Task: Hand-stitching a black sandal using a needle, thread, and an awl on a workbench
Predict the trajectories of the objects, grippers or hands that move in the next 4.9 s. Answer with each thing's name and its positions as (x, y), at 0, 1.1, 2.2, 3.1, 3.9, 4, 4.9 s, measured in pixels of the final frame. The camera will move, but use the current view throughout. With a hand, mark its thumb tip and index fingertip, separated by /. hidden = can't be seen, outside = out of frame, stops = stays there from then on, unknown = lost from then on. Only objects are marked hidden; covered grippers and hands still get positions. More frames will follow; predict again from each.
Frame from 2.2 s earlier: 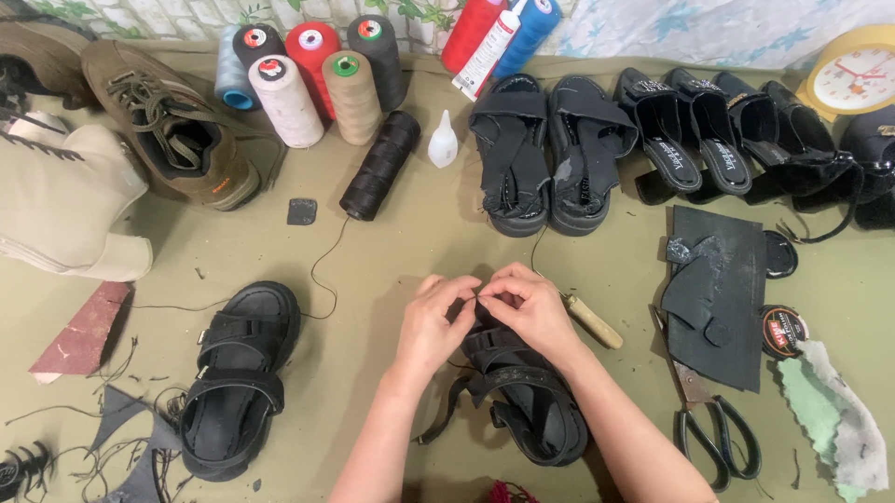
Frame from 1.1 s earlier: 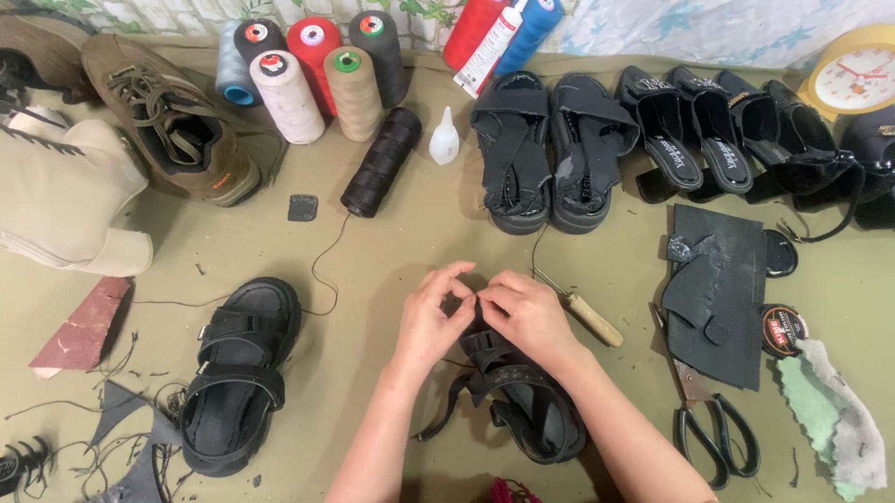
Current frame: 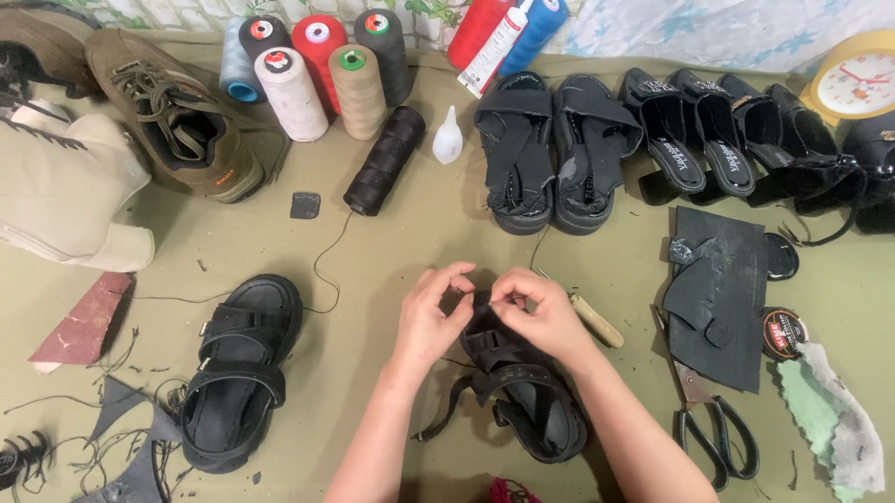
black strap sandal: (520, 383) (520, 383) (520, 383) (518, 390) (532, 394) (533, 393) (566, 436)
black stitching thread: (481, 298) (476, 293) (535, 302) (481, 315) (488, 315) (489, 314) (563, 353)
left hand: (470, 301)/(473, 270) (462, 305)/(463, 283) (469, 286)/(488, 265) (450, 275)/(457, 298) (438, 287)/(434, 310) (441, 290)/(436, 311) (523, 335)/(503, 358)
right hand: (496, 308)/(493, 307) (490, 314)/(483, 298) (682, 259)/(731, 221) (527, 305)/(518, 328) (579, 318)/(566, 337) (587, 310)/(571, 328) (659, 360)/(652, 384)

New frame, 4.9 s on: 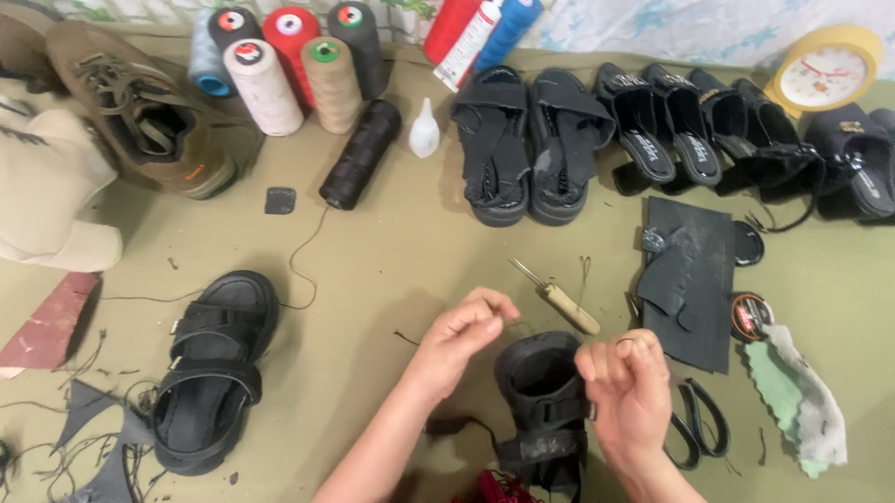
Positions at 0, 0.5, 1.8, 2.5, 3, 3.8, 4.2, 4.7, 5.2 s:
black strap sandal: (543, 419) (558, 449) (556, 426) (559, 418) stops
black stitching thread: (538, 338) (552, 369) (545, 352) (540, 329) (547, 338) (576, 349) (564, 340) (522, 323) (524, 319)
left hand: (500, 322)/(480, 346) (518, 306)/(496, 346) (508, 307)/(497, 337) (512, 312)/(509, 319) (544, 369)/(540, 324) (559, 352)/(558, 348) (539, 344)/(537, 341) (492, 316)/(498, 304) (512, 339)/(509, 336)
right hand: (631, 342)/(625, 365) (618, 428)/(605, 439) (591, 385)/(594, 367) (561, 345)/(563, 345) (572, 373)/(566, 365) (596, 365)/(590, 363) (599, 368)/(594, 366) (582, 370)/(586, 378) (548, 310)/(547, 306)

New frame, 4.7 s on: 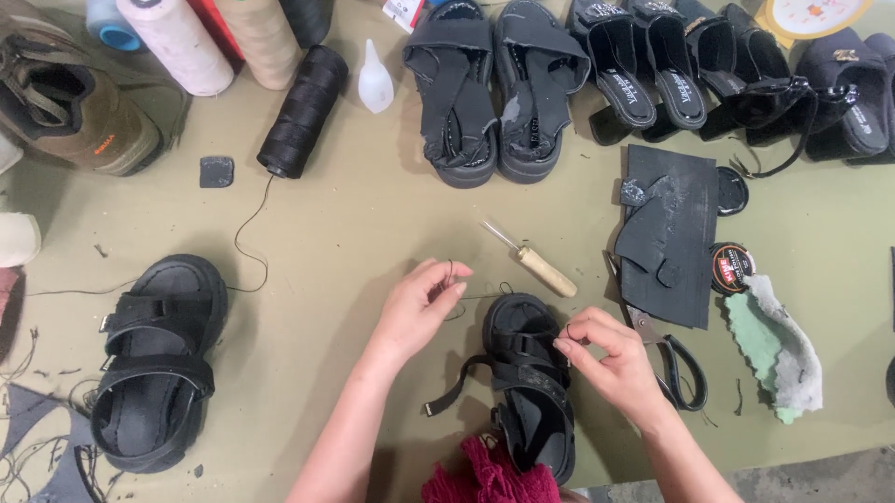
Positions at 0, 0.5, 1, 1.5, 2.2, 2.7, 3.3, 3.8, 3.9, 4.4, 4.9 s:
black stitching thread: (492, 293) (495, 288) (505, 277) (512, 277) (523, 281) (508, 287) (516, 282) (528, 286) (526, 286) (502, 290) (497, 292)
left hand: (459, 289)/(467, 274) (482, 311)/(479, 307) (502, 317)/(489, 316) (511, 327)/(491, 322) (490, 315)/(488, 317) (475, 275)/(487, 284) (489, 285)/(497, 270) (514, 276)/(517, 282) (515, 277)/(516, 281) (503, 278)/(505, 282) (490, 275)/(494, 269)
right hand: (557, 340)/(560, 348) (520, 278)/(519, 273) (519, 279)/(519, 293) (529, 284)/(526, 295) (542, 318)/(535, 295) (531, 323)/(525, 302) (563, 337)/(571, 338) (569, 319)/(584, 321) (583, 300)/(605, 275) (503, 330)/(501, 303) (499, 335)/(499, 307)

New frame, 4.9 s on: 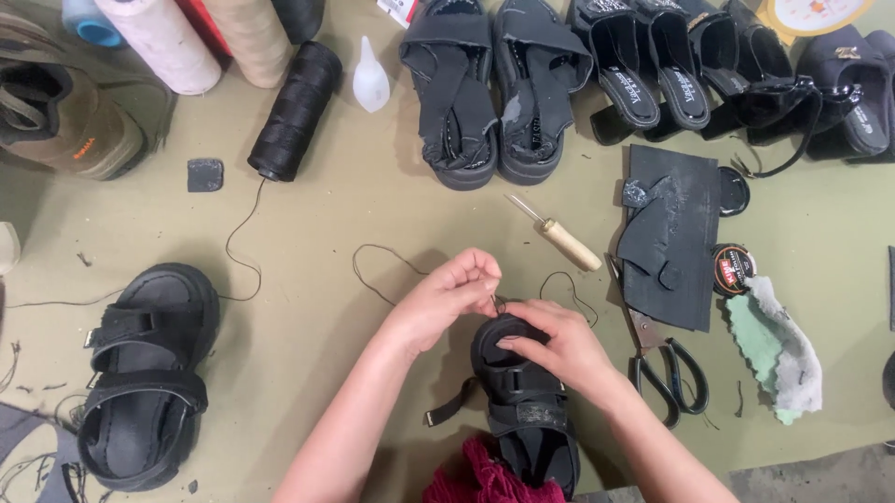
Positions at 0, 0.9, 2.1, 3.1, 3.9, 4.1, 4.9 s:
black strap sandal: (524, 404) (512, 406) (514, 408) (545, 445) (565, 488) (558, 478) (534, 415)
black stitching thread: (501, 302) (485, 305) (469, 303) (508, 363) (552, 422) (540, 407) (500, 330)
left hand: (493, 284)/(497, 277) (469, 290)/(485, 268) (443, 296)/(467, 289) (449, 305)/(429, 338) (475, 373)/(442, 406) (456, 352)/(428, 386) (484, 346)/(453, 274)
right hand: (502, 344)/(501, 315) (491, 336)/(483, 317) (525, 372)/(522, 393) (620, 445)/(615, 465) outside outside (603, 427)/(588, 426)

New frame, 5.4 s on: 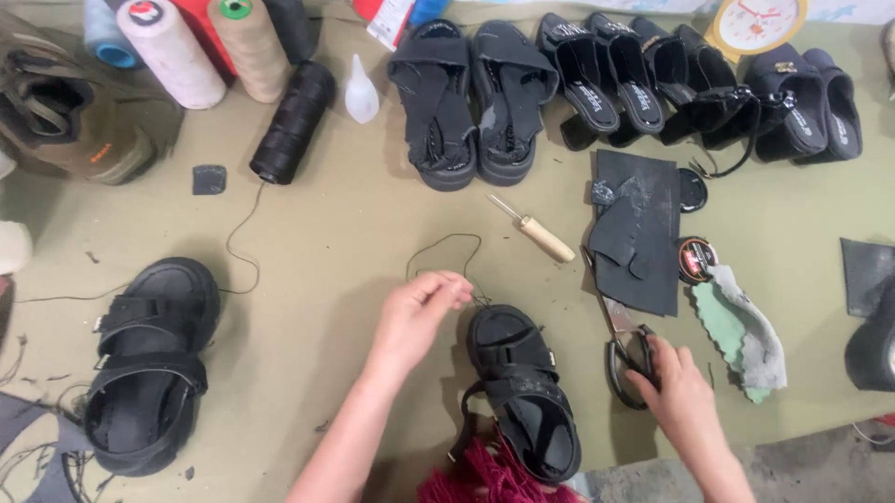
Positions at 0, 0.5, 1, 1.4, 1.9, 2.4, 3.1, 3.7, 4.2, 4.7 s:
black strap sandal: (520, 390) (520, 390) (520, 390) (520, 390) (520, 390) (520, 390) (520, 390) (520, 390) (520, 390) (495, 400)
black-handled scissors: (625, 335) (629, 381) (562, 329) (570, 327) (576, 335) (550, 312) (542, 299) (558, 306) (610, 333) (600, 332)
black stitching thread: (478, 296) (464, 289) (424, 265) (172, 114) (321, 261) stops
looped black thread end: (447, 249) (447, 249) (447, 249) (447, 249) (432, 264) (428, 262) (414, 264) (411, 261) (423, 263) (405, 289)
left hand: (455, 286)/(469, 294) (425, 262)/(442, 284) (373, 239)/(398, 258) (174, 216)/(177, 231) (457, 307)/(455, 321) (462, 299)/(455, 310) (477, 288)/(470, 300) (450, 273)/(443, 289) (443, 278)/(434, 297) (416, 321)/(413, 342)
right hand: (632, 375)/(651, 342) (622, 415)/(645, 402) (575, 357)/(607, 320) (573, 359)/(606, 334) (590, 381)/(604, 323) (563, 353)/(574, 293) (568, 355)/(569, 265) (602, 368)/(588, 274) (642, 352)/(649, 320) (464, 343)/(458, 335)

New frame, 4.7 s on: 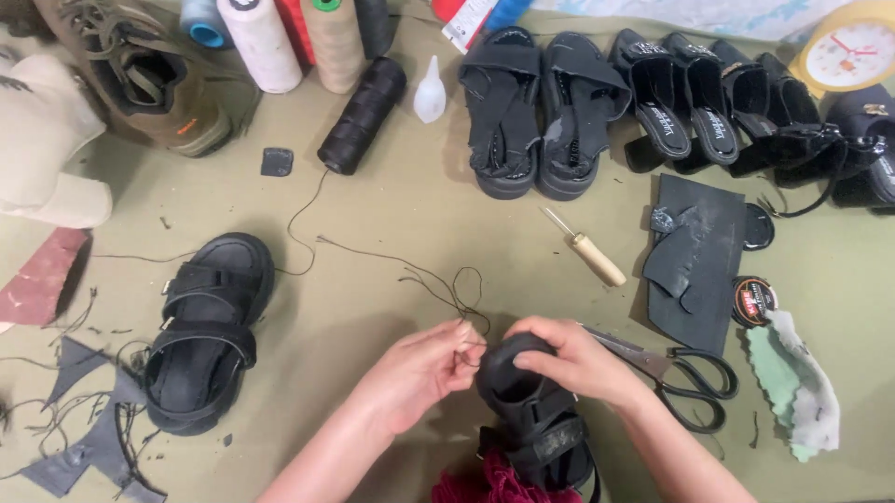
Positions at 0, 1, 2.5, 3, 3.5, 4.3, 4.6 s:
black strap sandal: (537, 419) (551, 402) stops
black-handled scissors: (660, 367) (660, 366) (656, 346) (678, 380) (677, 378) (678, 368) (678, 368)
black stitching thread: (403, 263) (403, 263) (403, 263) (403, 263) (403, 263) (351, 284) (305, 263)
looped black thread end: (467, 296) (379, 278) (368, 279) hidden hidden hidden hidden
left hand: (472, 329)/(467, 350) (465, 324)/(473, 288) (285, 280)/(279, 266) unknown
right hand: (513, 357)/(506, 347) (696, 409)/(702, 366) (652, 379)/(692, 374) (667, 411)/(707, 421) (683, 415)/(709, 398) (508, 317)/(513, 326) (543, 281)/(542, 295)

